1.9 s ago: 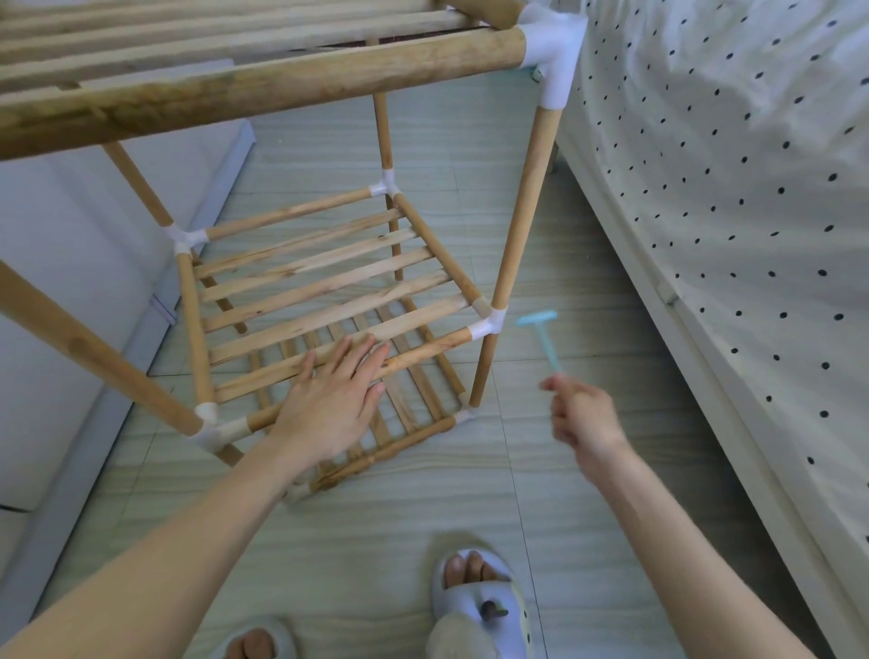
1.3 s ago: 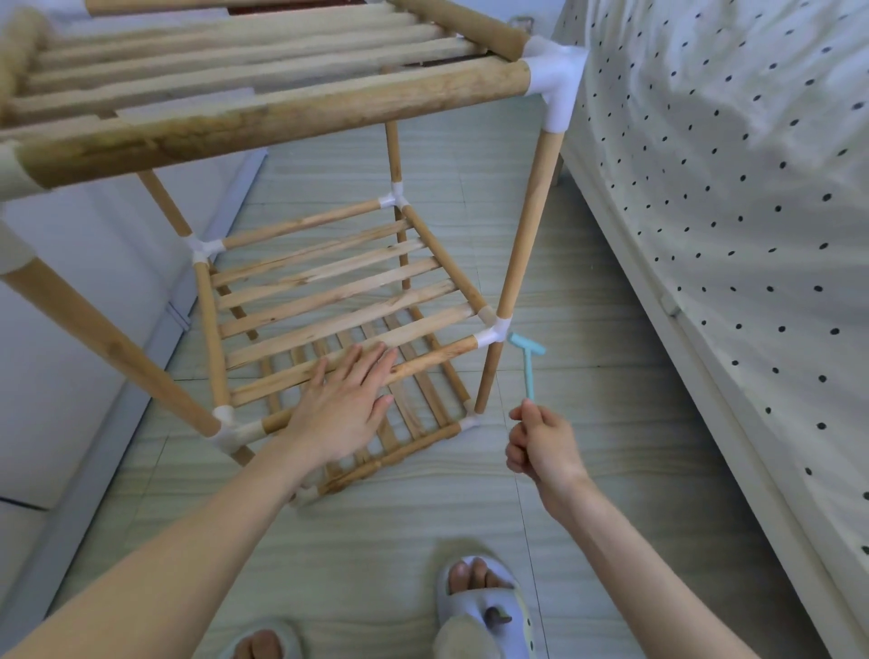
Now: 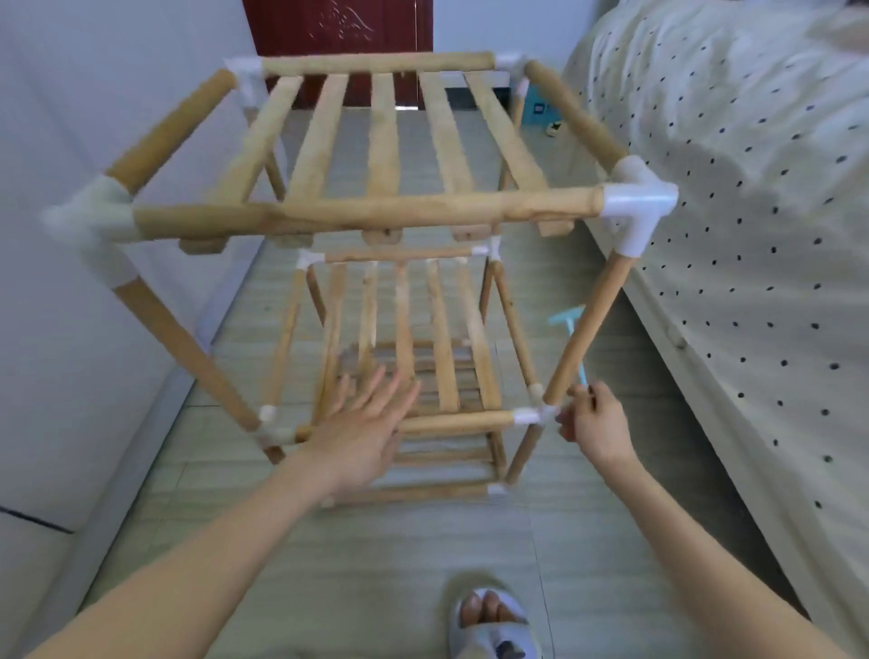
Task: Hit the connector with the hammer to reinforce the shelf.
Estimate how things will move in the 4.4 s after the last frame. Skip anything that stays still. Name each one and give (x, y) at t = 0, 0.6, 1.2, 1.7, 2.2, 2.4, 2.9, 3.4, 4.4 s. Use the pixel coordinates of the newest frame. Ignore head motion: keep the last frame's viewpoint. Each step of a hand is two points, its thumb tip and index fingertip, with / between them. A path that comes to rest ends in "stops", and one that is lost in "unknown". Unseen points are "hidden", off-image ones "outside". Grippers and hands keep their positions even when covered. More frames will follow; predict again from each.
wooden slatted shelf with white connectors: (403, 319) (415, 325) (410, 327) (410, 323) (410, 319) (410, 317) (412, 318) (402, 313) (448, 286)
small light-blue hammer: (576, 345) (594, 424) (564, 448) (594, 424) (651, 416) (695, 444) (602, 401) (469, 363) (705, 419)
left hand: (400, 427)/(417, 375) (414, 430)/(419, 386) (413, 429)/(416, 386) (417, 425)/(420, 384) (433, 402)/(424, 372) (436, 400)/(424, 368) (436, 398)/(426, 368) (285, 476)/(318, 482) (406, 415)/(433, 350)
right hand: (578, 386)/(566, 397) (613, 456)/(610, 478) (565, 481)/(567, 504) (595, 466)/(592, 477) (616, 436)/(605, 437) (621, 416)/(606, 415) (554, 413)/(544, 412) (445, 407)/(425, 411) (669, 436)/(645, 435)

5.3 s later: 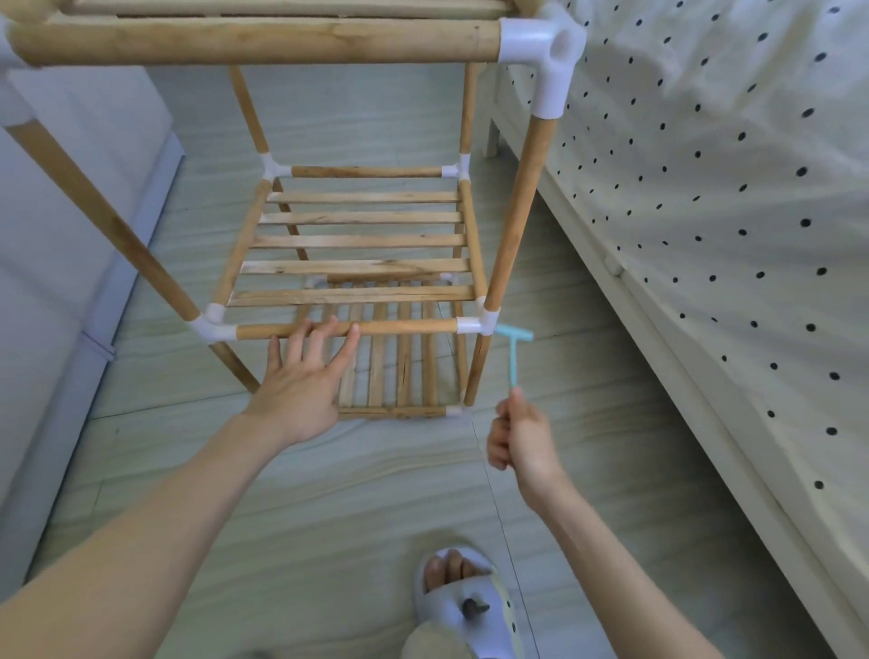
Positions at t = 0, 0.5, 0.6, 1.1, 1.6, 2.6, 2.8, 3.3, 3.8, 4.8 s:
wooden slatted shelf with white connectors: (360, 240) (359, 241) (362, 241) (356, 247) (309, 255) (266, 321) (276, 319) (224, 276) (98, 282) outside
small light-blue hammer: (513, 359) (534, 346) (521, 337) (483, 373) (460, 216) (457, 203) (491, 205) outside hidden hidden
left hand: (328, 388)/(352, 316) (333, 348)/(337, 298) (319, 344)/(326, 302) (305, 340)/(289, 327) (308, 362)/(293, 354) (334, 338)/(340, 306) (337, 354)/(335, 337) (215, 293)/(229, 284) (30, 412)/(39, 377) outside
right hand: (535, 384)/(521, 407) (501, 351)/(495, 366) (492, 352)/(486, 359) (470, 379)/(462, 376) (468, 276)/(463, 280) (480, 254)/(485, 241) (496, 238)/(493, 230) outside outside unknown

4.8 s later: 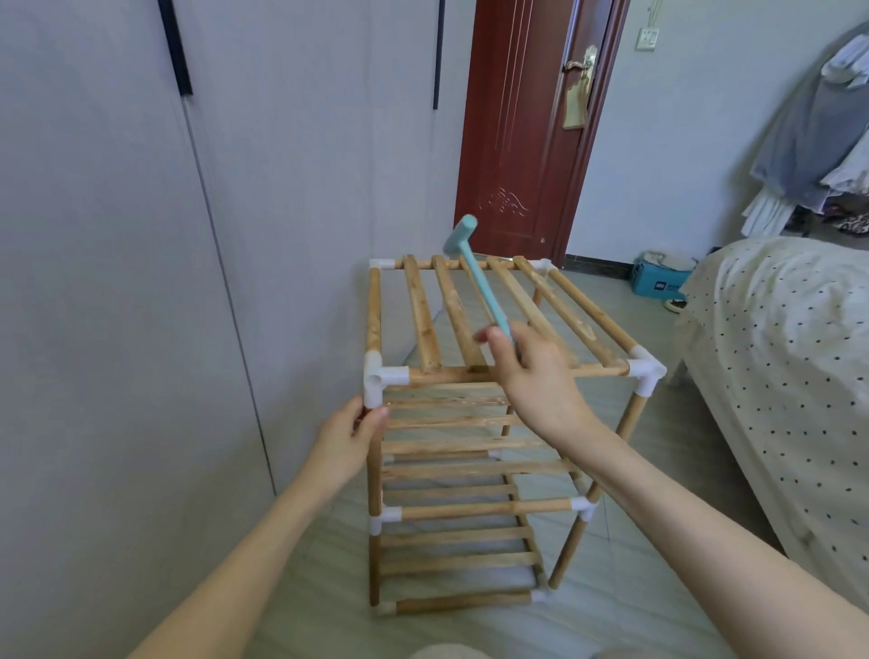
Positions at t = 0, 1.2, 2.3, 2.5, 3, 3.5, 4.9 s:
wooden slatted shelf with white connectors: (468, 442) (465, 446) (482, 448) (512, 446) (516, 453) (515, 454) (492, 446)
small light-blue hammer: (479, 276) (464, 254) (588, 287) (687, 325) (813, 310) (695, 387) (568, 317)
left hand: (384, 405)/(391, 411) (385, 420)/(389, 422) (378, 428)/(360, 399) (433, 399)/(429, 359) (552, 394)/(544, 355) (554, 399)/(546, 354) (457, 351)/(470, 356)
right hand: (488, 324)/(476, 342) (462, 322)/(463, 352) (598, 339)/(604, 385) (706, 364)/(710, 413) (830, 345)/(821, 391) (730, 404)/(726, 430) (575, 363)/(574, 394)

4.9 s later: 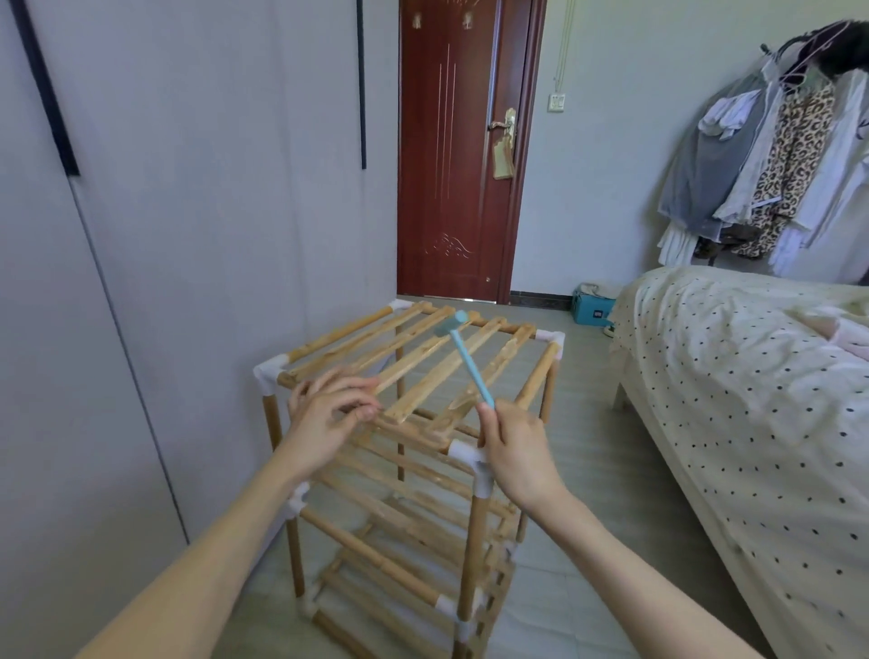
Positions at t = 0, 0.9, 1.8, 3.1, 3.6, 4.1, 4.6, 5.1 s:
wooden slatted shelf with white connectors: (407, 496) (444, 493) (443, 486) (438, 479) (434, 477) stops
small light-blue hammer: (468, 360) (478, 360) (681, 385) (696, 422) (645, 417) (654, 354) (626, 373) (618, 363)
left hand: (373, 401)/(383, 406) (415, 424)/(405, 378) (422, 453)/(453, 383) (596, 450)/(589, 388) (483, 404)/(480, 434) (388, 353)/(383, 375) (456, 389)/(448, 367) (456, 389)/(449, 368)
right hand: (479, 404)/(480, 435) (502, 389)/(507, 402) (707, 412)/(717, 451) (704, 464)/(704, 499) (661, 454)/(661, 489) (663, 393)/(658, 420) (646, 391)/(643, 413) (647, 382)/(648, 400)

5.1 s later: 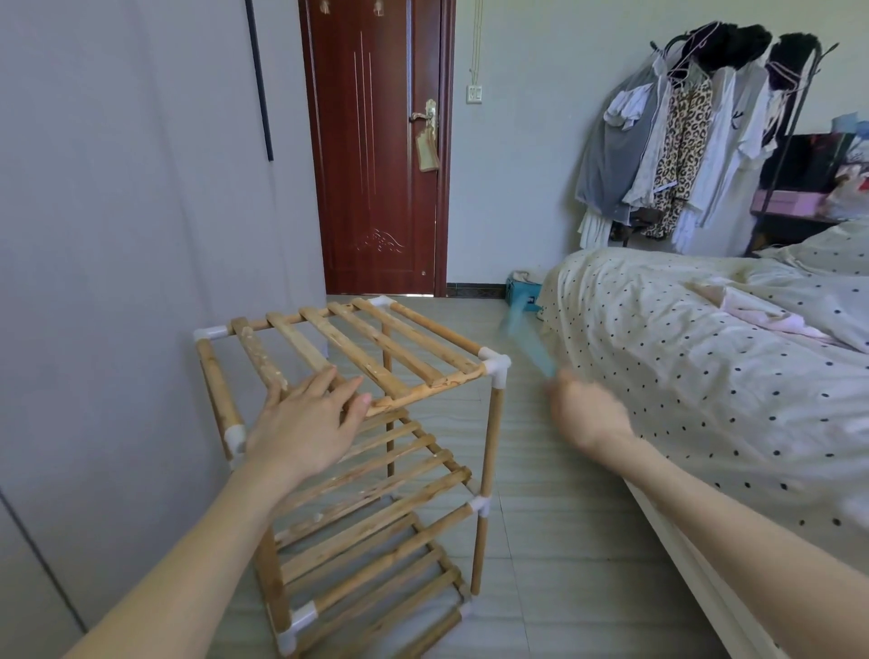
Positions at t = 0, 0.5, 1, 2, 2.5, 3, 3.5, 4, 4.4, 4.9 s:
wooden slatted shelf with white connectors: (367, 486) (366, 485) (364, 485) (379, 482) (379, 482) (379, 482) (364, 488) (367, 472) (386, 438) (417, 356)
small light-blue hammer: (532, 347) (672, 257) (530, 384) outside outside hidden hidden hidden hidden hidden
left hand: (367, 391)/(362, 369) (368, 391)/(363, 371) (363, 389)/(358, 372) outside outside outside (215, 395)/(231, 411) (256, 352)/(249, 351) (297, 313)/(296, 314) (337, 233)/(337, 237)
right hand: (560, 363)/(563, 380) (634, 316)/(628, 338) (548, 408)/(557, 430) outside outside outside (434, 367)/(432, 395) (431, 325)/(441, 339) (464, 298)/(467, 314) (478, 237)/(476, 242)

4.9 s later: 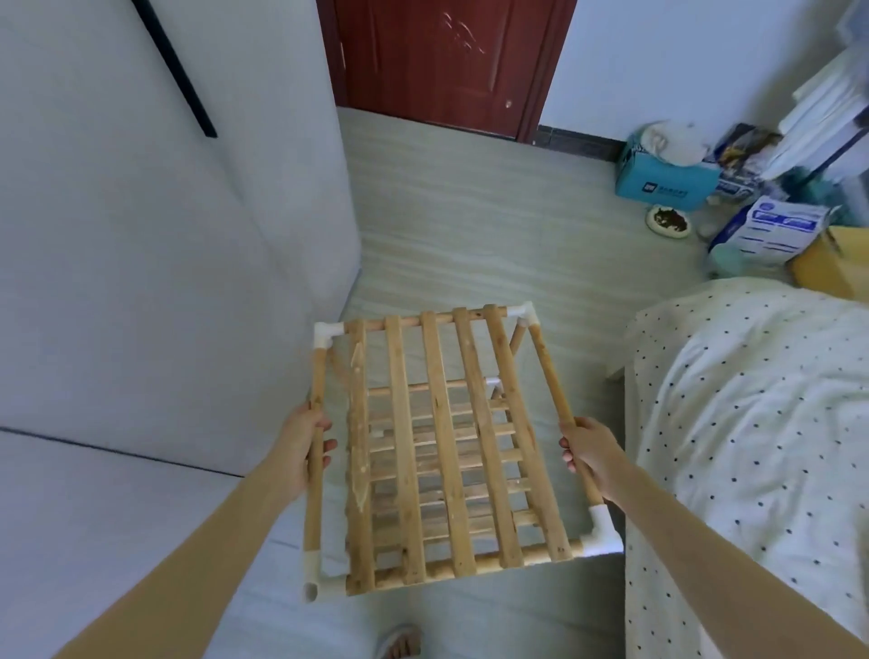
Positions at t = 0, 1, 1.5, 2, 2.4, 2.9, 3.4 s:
wooden slatted shelf with white connectors: (441, 448) (461, 129) (410, 49) (341, 32) (325, 52) (314, 71) (315, 77)
left hand: (324, 417)/(327, 402) outside outside outside outside (258, 4)/(263, 1) (259, 3)/(264, 25)
right hand: (560, 425)/(554, 426) outside outside outside outside outside outside

